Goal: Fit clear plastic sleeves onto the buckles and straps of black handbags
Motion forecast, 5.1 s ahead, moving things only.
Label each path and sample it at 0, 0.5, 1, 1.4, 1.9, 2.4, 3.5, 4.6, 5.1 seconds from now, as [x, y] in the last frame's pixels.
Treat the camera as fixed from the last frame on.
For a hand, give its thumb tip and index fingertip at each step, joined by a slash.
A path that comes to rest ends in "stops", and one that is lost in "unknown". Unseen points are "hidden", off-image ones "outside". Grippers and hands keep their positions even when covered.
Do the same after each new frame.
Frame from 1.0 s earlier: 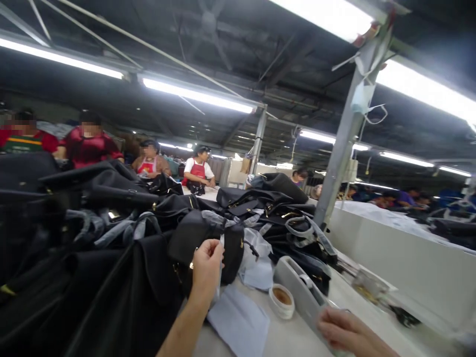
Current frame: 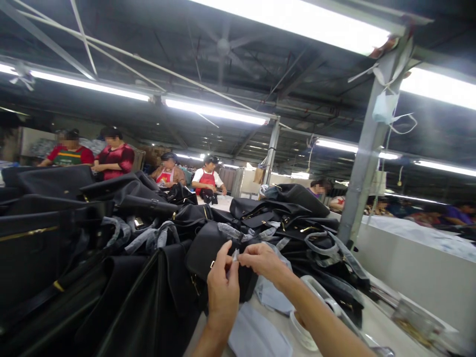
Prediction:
black flap handbag with gold buckle: [219, 260] [219, 260] [219, 260] [219, 260] [219, 260] [219, 260] [219, 260] [238, 247] [226, 253]
translucent plastic sleeve: [237, 268] [235, 283] [235, 279] [234, 282] [234, 285] [235, 277] [236, 291] [254, 214] [252, 223]
left hand: [237, 261]/[234, 246] [238, 257]/[239, 263] [234, 259]/[224, 262] [238, 259]/[232, 257] [237, 261]/[229, 265] [237, 265]/[236, 270] [242, 278]/[238, 272] [197, 263]/[201, 255] [237, 292]/[231, 259]
right hand: [240, 260]/[243, 266] [239, 263]/[238, 266] [235, 258]/[237, 265] [234, 257]/[234, 260] [238, 258]/[234, 261] [235, 257]/[233, 260] [234, 255]/[234, 260] [258, 212]/[261, 213] [244, 204]/[242, 210]

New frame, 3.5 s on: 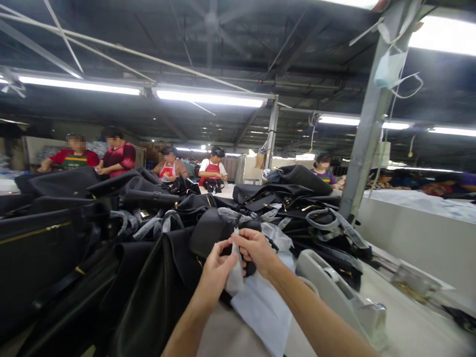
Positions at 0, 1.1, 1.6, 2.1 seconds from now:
black flap handbag with gold buckle: [222, 243] [241, 231] [229, 236] [230, 240]
translucent plastic sleeve: [235, 266] [254, 199] [251, 207] [234, 227]
left hand: [239, 254]/[237, 250] [198, 245]/[202, 238] [238, 268]/[232, 241] [214, 210]/[212, 204]
right hand: [231, 235]/[232, 241] [257, 196]/[260, 197] [242, 190]/[241, 195] [236, 153]/[216, 168]

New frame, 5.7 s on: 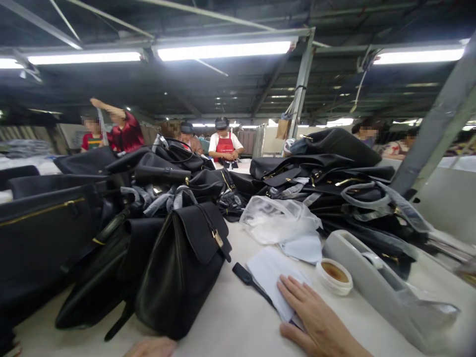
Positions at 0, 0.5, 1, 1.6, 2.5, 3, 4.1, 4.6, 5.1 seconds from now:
black flap handbag with gold buckle: [184, 268] [184, 268] [189, 258] [187, 263] [190, 261] [190, 264] [186, 270] [188, 268] [192, 264]
right hand: [283, 329]/[276, 286] [271, 292]/[258, 279] [258, 289]/[243, 269] [254, 287]/[242, 280] [231, 251]/[225, 248] [237, 259]/[232, 262] [227, 268]/[222, 271] [227, 268]/[221, 271] [238, 263]/[227, 258]

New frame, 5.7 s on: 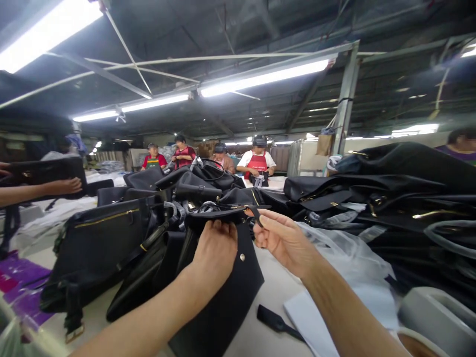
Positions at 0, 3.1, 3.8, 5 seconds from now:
black flap handbag with gold buckle: [219, 281] [219, 268] [217, 277] [214, 286]
left hand: [229, 243]/[231, 230] [222, 203]/[220, 198] [254, 288]/[260, 268] [237, 320]/[247, 307]
right hand: [258, 216]/[250, 213] [286, 283]/[274, 293] unknown

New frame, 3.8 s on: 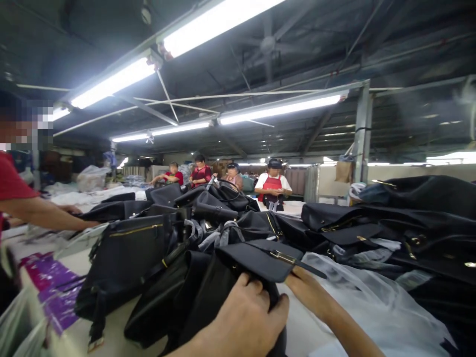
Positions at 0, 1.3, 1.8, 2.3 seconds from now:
black flap handbag with gold buckle: [238, 302] [234, 312] [227, 317] [230, 329]
left hand: [277, 321]/[283, 300] [260, 355]/[269, 342] [211, 295]/[221, 303] [210, 302]/[216, 305]

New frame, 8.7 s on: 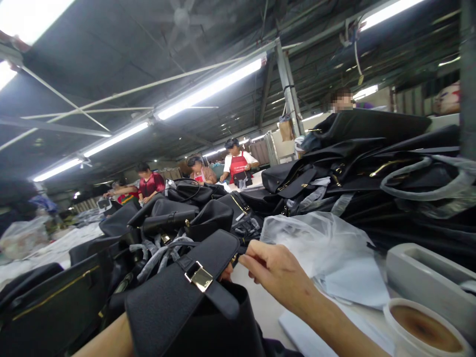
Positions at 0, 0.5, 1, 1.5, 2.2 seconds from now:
black flap handbag with gold buckle: [197, 312] [182, 334] outside outside outside
right hand: [247, 257]/[249, 268] [260, 257]/[246, 231] [244, 295]/[230, 293] [227, 328]/[213, 332] [280, 309]/[273, 318]

